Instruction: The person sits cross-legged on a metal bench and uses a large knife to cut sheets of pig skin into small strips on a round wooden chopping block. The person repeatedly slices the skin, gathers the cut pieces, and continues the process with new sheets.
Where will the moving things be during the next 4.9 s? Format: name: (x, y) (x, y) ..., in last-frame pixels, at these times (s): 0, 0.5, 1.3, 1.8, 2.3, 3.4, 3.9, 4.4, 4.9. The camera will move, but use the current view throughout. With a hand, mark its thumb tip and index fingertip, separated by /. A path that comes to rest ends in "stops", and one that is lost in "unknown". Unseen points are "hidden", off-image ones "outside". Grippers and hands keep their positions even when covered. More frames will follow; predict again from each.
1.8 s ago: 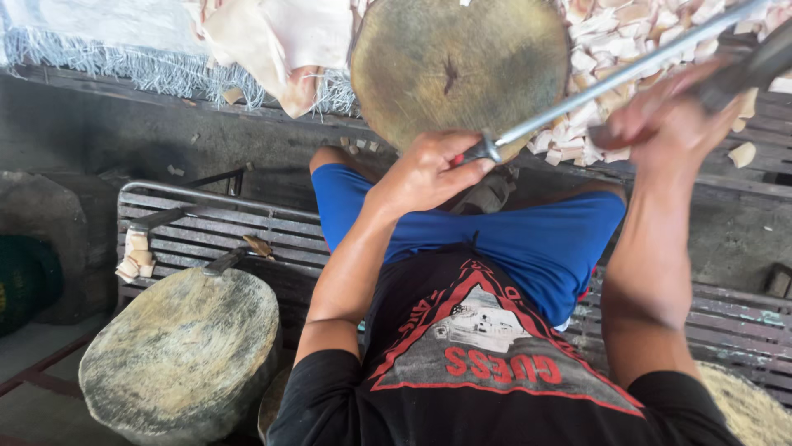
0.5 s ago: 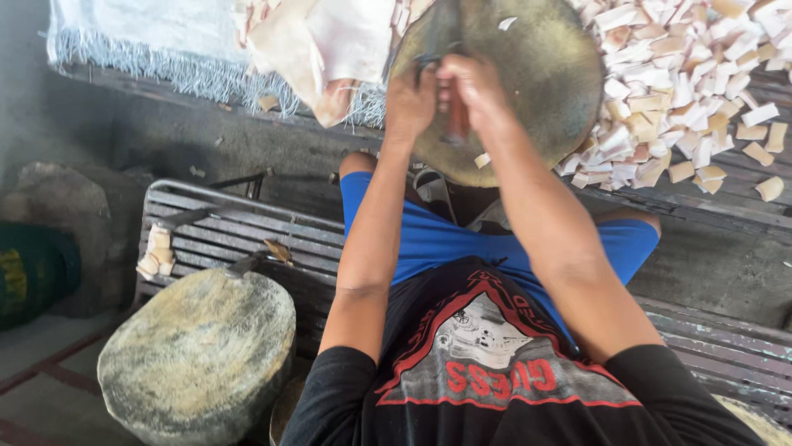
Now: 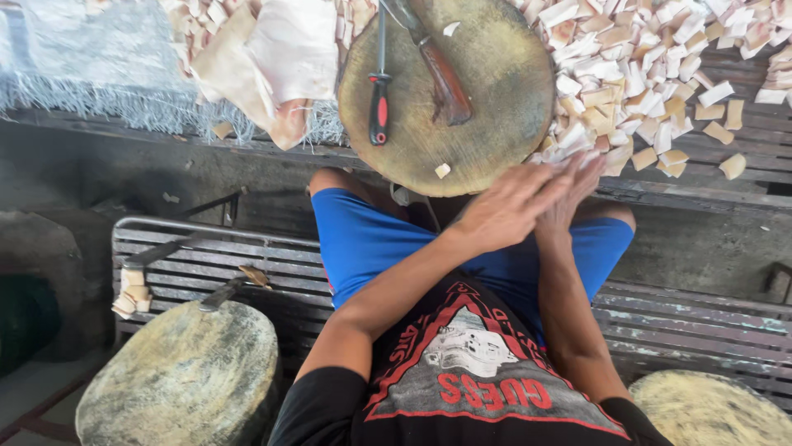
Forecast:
large knife with wooden handle: (423, 42) (423, 42) (423, 42) (423, 42) (423, 42) (413, 47) (484, 140) (641, 163) (674, 173)
honing steel with red and black handle: (381, 62) (381, 62) (381, 62) (381, 62) (381, 62) (375, 61) (373, 110) (527, 183) (554, 194)
pile of small cut pig skin pieces: (619, 84) (631, 60) (649, 33) outside (623, 37) stops
left hand: (529, 203)/(555, 165) (589, 130)/(607, 89) (555, 180)/(583, 145) (569, 69)/(613, 7) (530, 169)/(553, 136) (393, 93)/(358, 81) (374, 163)/(367, 154) (442, 239)/(440, 218) (445, 246)/(442, 225)
right hand: (540, 170)/(589, 147) (552, 135)/(581, 104) (599, 143)/(675, 127) (658, 6)/outside (532, 153)/(552, 114) (439, 99)/(459, 67) (490, 219)/(501, 189) (568, 200)/(567, 201) (576, 212)/(576, 220)

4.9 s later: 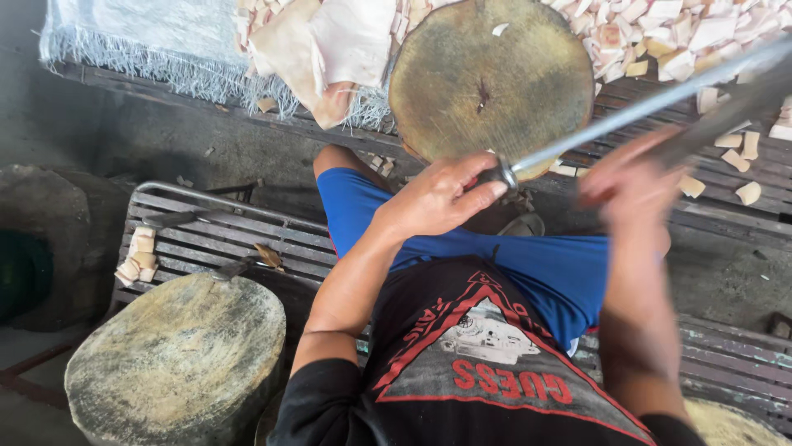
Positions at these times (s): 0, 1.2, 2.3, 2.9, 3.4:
large knife with wooden handle: (712, 128) (665, 166) (497, 194) (717, 155) (649, 121)
honing steel with red and black handle: (606, 125) (552, 120) (388, 95) (566, 107) (541, 101)
left hand: (489, 184)/(486, 166) (466, 185)/(463, 176) (368, 156)/(369, 160) (475, 176)/(474, 168) (461, 162)/(458, 150)
right hand: (604, 183)/(604, 190) (574, 235)/(584, 231) (550, 280)/(554, 277) (644, 208)/(648, 196) (576, 206)/(586, 196)

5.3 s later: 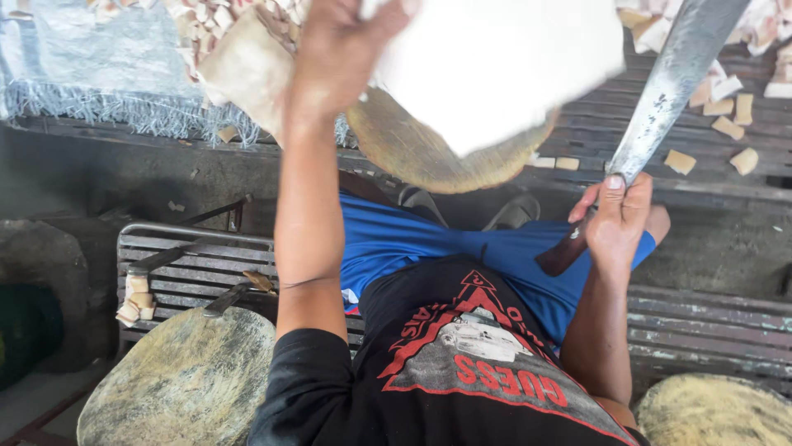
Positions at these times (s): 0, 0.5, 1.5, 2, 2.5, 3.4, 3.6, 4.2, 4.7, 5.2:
large knife with wooden handle: (656, 111) (560, 115) (567, 124) (526, 117) (527, 129) (509, 117) (516, 121) (483, 142) (529, 123) (517, 120)
white sheet of pig skin: hidden (493, 117) (484, 122) (483, 121) (483, 122) (470, 139) (446, 150) (415, 151) (421, 134) (466, 115)
ragged strip of pig skin: hidden hidden hidden hidden hidden hidden (520, 106) (520, 106) (535, 89) (565, 75)
right hand: (614, 179)/(609, 182) (566, 211)/(591, 173) (574, 216)/(596, 175) (548, 219)/(560, 176) (562, 227)/(576, 190) (540, 214)/(556, 174) (543, 212)/(556, 167) (512, 244)/(521, 203) (557, 223)/(564, 183) (539, 218)/(553, 178)

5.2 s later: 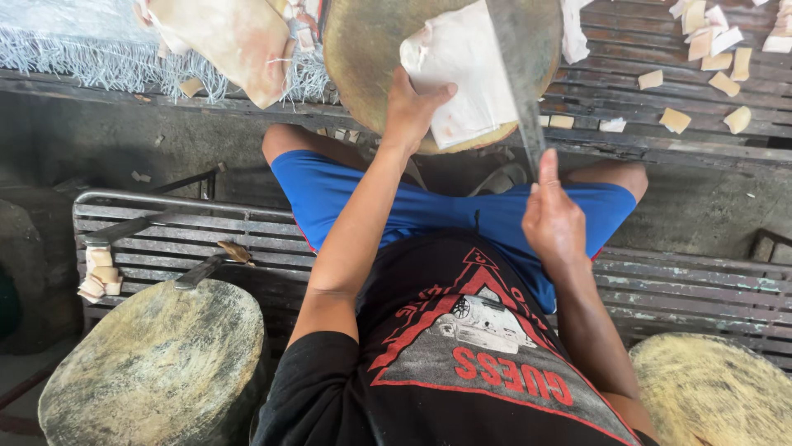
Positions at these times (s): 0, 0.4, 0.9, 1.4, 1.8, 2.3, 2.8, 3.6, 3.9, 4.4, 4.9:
large knife with wooden handle: (520, 81) (525, 97) (513, 87) (594, 86) (523, 71) (512, 71) (506, 74) (550, 69) (526, 72) (535, 76) (570, 73)
white sheet of pig skin: (463, 74) (447, 86) (449, 73) (494, 65) (468, 80) (472, 93) (465, 97) (453, 66) (422, 58) (473, 78) (474, 84)
bunch of pig skin strips: hidden hidden hidden hidden hidden hidden hidden (515, 23) (531, 54) stops
left hand: (450, 88)/(427, 66) (439, 87)/(441, 44) (431, 72)/(421, 53) (479, 39)/(477, 12) (460, 56)/(468, 25) (445, 82)/(428, 49) (442, 89)/(435, 62) (435, 56)/(436, 36) (405, 43)/(394, 27) (461, 81)/(444, 59) (446, 82)/(421, 51)
right hand: (538, 188)/(556, 145) (537, 198)/(556, 158) (534, 193)/(551, 151) (574, 186)/(611, 146) (546, 182)/(561, 139) (540, 180)/(554, 134) (537, 185)/(545, 138) (554, 168)/(576, 124) (533, 174)/(560, 127) (537, 180)/(560, 134) (569, 177)/(603, 136)

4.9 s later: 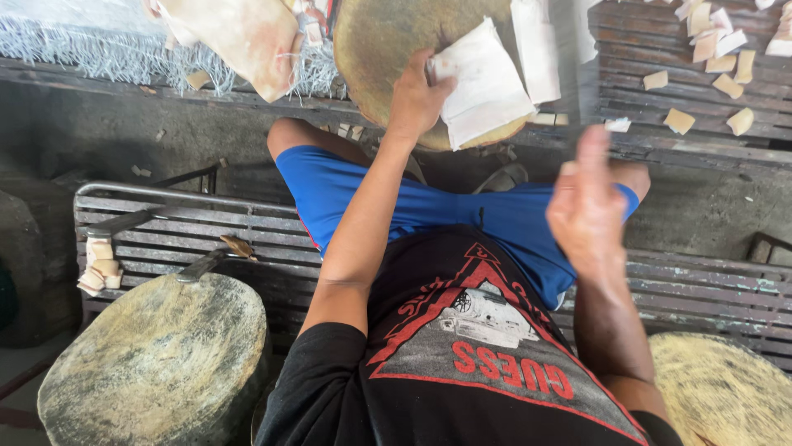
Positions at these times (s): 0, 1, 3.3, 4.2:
large knife with wooden handle: (577, 74) (492, 83) (653, 87) (598, 84)
white sheet of pig skin: (480, 84) (463, 88) hidden hidden
bunch of pig skin strips: (536, 50) (536, 50) outside hidden
left hand: (452, 82)/(428, 51) (443, 78)/(418, 52) (545, 38)/outside unknown
right hand: (574, 177)/(608, 137) (517, 184)/(527, 139) (606, 174)/(652, 142) (579, 185)/(610, 145)

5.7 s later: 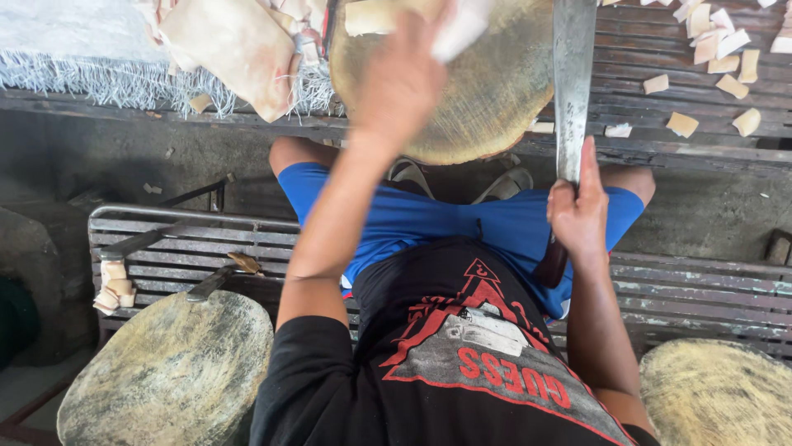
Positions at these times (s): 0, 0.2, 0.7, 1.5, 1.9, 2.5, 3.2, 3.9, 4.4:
large knife with wooden handle: (572, 99) (569, 96) (537, 87) (649, 104) (652, 106) (517, 95) (609, 96) (491, 107) (531, 99)
white strip of pig skin: (458, 27) (507, 103) (512, 111) (493, 114) (495, 112) (491, 116) (487, 110) (477, 110) hidden
bunch of pig skin strips: (374, 17) (374, 17) (374, 17) (374, 17) (374, 17) (374, 17) (374, 17) (374, 17) (420, 9)
left hand: (432, 68)/(427, 21) (497, 129)/(500, 74) (485, 143)/(487, 92) (456, 132)/(466, 102) (462, 118)/(470, 100) (467, 118)/(471, 102) (470, 110)/(471, 96) (439, 101)/(431, 74) (387, 39)/outside
right hand: (565, 185)/(592, 135) (565, 195)/(592, 151) (563, 198)/(579, 155) (595, 198)/(628, 171) (593, 200)/(639, 170) (559, 198)/(568, 161) (587, 205)/(621, 172) (541, 212)/(543, 173) (565, 202)/(570, 166)

